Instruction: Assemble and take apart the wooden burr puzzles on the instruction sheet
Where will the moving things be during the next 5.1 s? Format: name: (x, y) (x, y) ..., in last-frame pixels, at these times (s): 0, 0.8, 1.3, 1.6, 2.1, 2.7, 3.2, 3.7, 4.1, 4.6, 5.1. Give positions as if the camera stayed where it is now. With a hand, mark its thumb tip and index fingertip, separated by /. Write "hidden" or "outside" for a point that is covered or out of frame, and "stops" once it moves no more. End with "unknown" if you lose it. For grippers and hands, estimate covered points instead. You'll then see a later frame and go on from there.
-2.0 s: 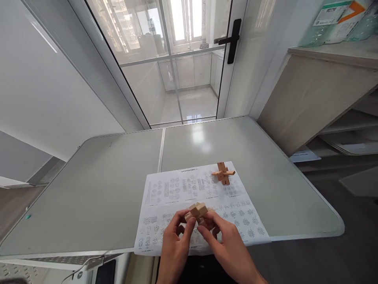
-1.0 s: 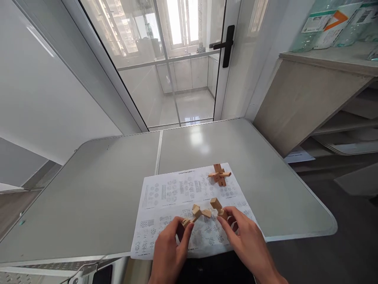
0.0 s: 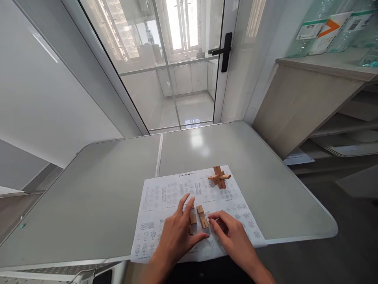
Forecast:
light wooden notched block: (192, 222) (149, 190) (146, 191) stops
light wooden notched block: (194, 218) (152, 192) stops
light wooden notched block: (203, 217) (156, 193) stops
brown wooden C-slotted slat: (220, 177) (220, 177) (220, 177) (220, 177) (220, 177) (220, 177) (220, 177) (220, 177) (220, 177) (220, 177) (207, 170)
brown wooden oval-slotted slat: (220, 176) (220, 176) (220, 176) (220, 176) (220, 176) (220, 176) (220, 176) (220, 176) (220, 176) (220, 176) (206, 169)
brown wooden notched slat: (220, 177) (220, 177) (220, 177) (220, 177) (220, 177) (220, 177) (220, 177) (220, 177) (220, 177) (220, 177) (206, 170)
left hand: (204, 235)/(196, 199) (159, 191)/(147, 187) (147, 203)/(136, 192) (147, 208)/(143, 200) (150, 213)/(150, 207) (152, 216)/(153, 213) (152, 215)/(153, 213) (153, 214)/(153, 212) (153, 213)/(153, 211) (154, 214)/(154, 212) (194, 184)/(186, 167)
right hand: (212, 218)/(208, 223) (212, 219)/(210, 223) (211, 220)/(209, 223) (210, 221)/(209, 222) (209, 220)/(209, 221) (208, 220)/(209, 221) (209, 220)/(208, 220) (209, 220)/(208, 221) (209, 220)/(208, 221) (225, 187)/(224, 180) (214, 169)/(210, 171)

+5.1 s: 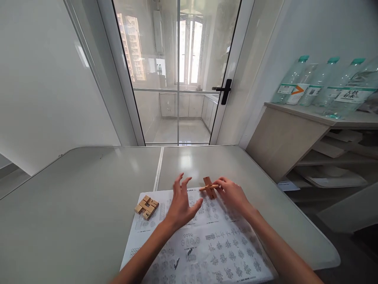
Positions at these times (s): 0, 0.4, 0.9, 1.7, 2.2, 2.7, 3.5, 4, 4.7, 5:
brown wooden C-slotted slat: (210, 188) (198, 185) (199, 185) (204, 185) (202, 185) (198, 186) (199, 185) (199, 185) (196, 178) (196, 178)
brown wooden oval-slotted slat: (210, 186) (197, 183) (198, 183) (204, 184) (202, 183) (197, 185) (198, 185) (199, 184) (197, 177) (196, 177)
brown wooden notched slat: (210, 187) (200, 185) (201, 185) (204, 187) (200, 187) (196, 189) (197, 188) (197, 188) (197, 179) (197, 180)
left hand: (200, 199)/(193, 180) (203, 194)/(195, 176) (200, 188)/(196, 177) (213, 199)/(199, 175) (210, 196)/(198, 176) (205, 195)/(195, 178) (209, 195)/(196, 177) (207, 196)/(197, 178) (202, 184)/(193, 171) (202, 184)/(194, 173)
right hand: (218, 187)/(213, 188) (203, 177)/(201, 178) (209, 173)/(206, 179) (212, 177)/(216, 187) (207, 179)/(206, 181) (202, 179)/(200, 183) (202, 178)/(202, 183) (204, 177)/(205, 182) (203, 180)/(202, 184) (202, 181)/(204, 186)

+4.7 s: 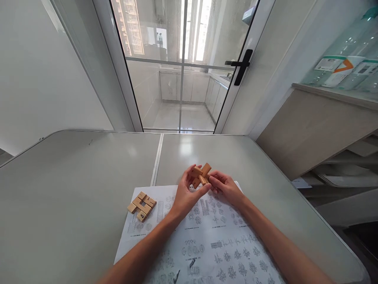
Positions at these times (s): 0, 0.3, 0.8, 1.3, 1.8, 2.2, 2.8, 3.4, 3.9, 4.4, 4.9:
brown wooden C-slotted slat: (202, 175) (202, 176) (201, 175) (202, 172) (200, 176) (200, 180) (202, 182) stops
left hand: (209, 184)/(198, 166) (210, 184)/(199, 168) (208, 183)/(197, 168) (203, 176)/(199, 167) (209, 184)/(197, 167) (211, 189)/(197, 170) (212, 193)/(198, 171) (211, 194)/(198, 174) stops

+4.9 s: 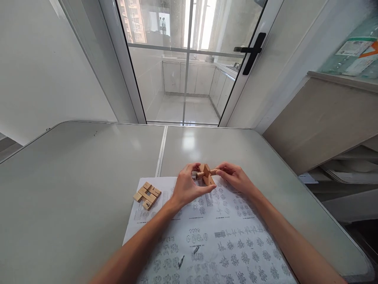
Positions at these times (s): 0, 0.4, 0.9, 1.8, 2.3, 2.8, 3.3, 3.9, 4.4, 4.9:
brown wooden C-slotted slat: (207, 176) (206, 174) (197, 164) (194, 174) (168, 186) (163, 199) stops
brown wooden oval-slotted slat: (207, 172) (206, 171) (204, 167) (210, 162) (207, 165) (201, 184) (194, 190) (168, 183) (170, 192) (167, 191)
brown wooden notched slat: (207, 173) (206, 174) (206, 172) (213, 163) (213, 167) (206, 184) (219, 173) (197, 179) (188, 182) (185, 187)
left hand: (215, 187)/(202, 166) (216, 186)/(202, 163) (208, 172)/(190, 154) (201, 181)/(190, 163) (173, 190)/(161, 173) (205, 204)/(204, 164) (199, 203)/(206, 173) (181, 191)/(173, 172) (177, 198)/(175, 180) (139, 229)/(136, 218)
right hand: (217, 171)/(215, 174) (216, 172)/(214, 174) (213, 174)/(214, 177) (222, 163)/(221, 167) (221, 166)/(219, 170) (217, 179)/(214, 182) (228, 171)/(227, 176) (204, 178)/(207, 182) (195, 185)/(198, 192) (192, 197)/(188, 189)

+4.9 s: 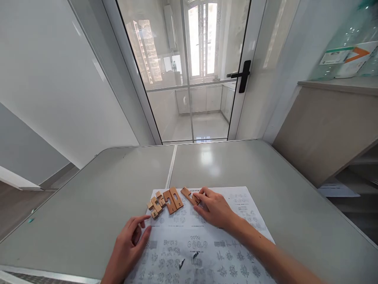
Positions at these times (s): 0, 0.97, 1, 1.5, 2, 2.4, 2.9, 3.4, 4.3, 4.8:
brown wooden notched slat: (190, 196) (182, 200) stops
left hand: (151, 227)/(150, 220) (144, 223)/(145, 223) (144, 223)/(145, 223) (144, 223)/(145, 223) (144, 224)/(146, 223) (144, 225)/(146, 222) (145, 223)/(146, 222) stops
right hand: (196, 206)/(193, 198) (196, 205)/(188, 208) (196, 205)/(188, 207) (197, 206)/(192, 209) stops

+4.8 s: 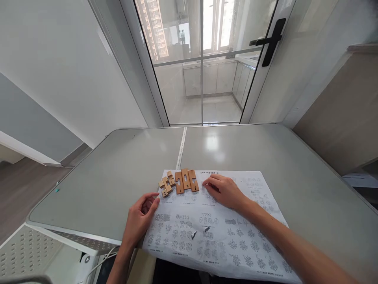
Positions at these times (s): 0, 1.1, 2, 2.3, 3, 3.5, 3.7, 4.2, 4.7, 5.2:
light wooden notched block: (163, 186) (160, 181) (196, 180) (208, 180) (208, 172) (208, 169) (209, 167) (210, 174) (208, 166) (206, 168)
light wooden notched block: (167, 185) (165, 180) (216, 180) (214, 179) (209, 177) stops
light wooden notched block: (171, 180) (168, 178) (221, 181) (221, 180) (219, 169) (212, 184) (212, 182) (216, 165) (228, 158) (214, 165)
left hand: (159, 198)/(158, 197) (175, 180)/(166, 168) (226, 196)/(223, 167) (212, 194)/(211, 172) (211, 179)/(209, 164) (208, 176)/(210, 164) (209, 176)/(208, 160) (212, 172)/(210, 170) (208, 164)/(209, 163) (215, 171)/(209, 159)
right hand: (208, 184)/(204, 188) (208, 184)/(204, 188) (223, 163)/(221, 166) (219, 180)/(218, 171) (219, 177)/(216, 161) (212, 196)/(207, 174) (211, 193)/(207, 173) (211, 180)/(215, 164) (224, 160)/(224, 159) (219, 165)/(214, 168)

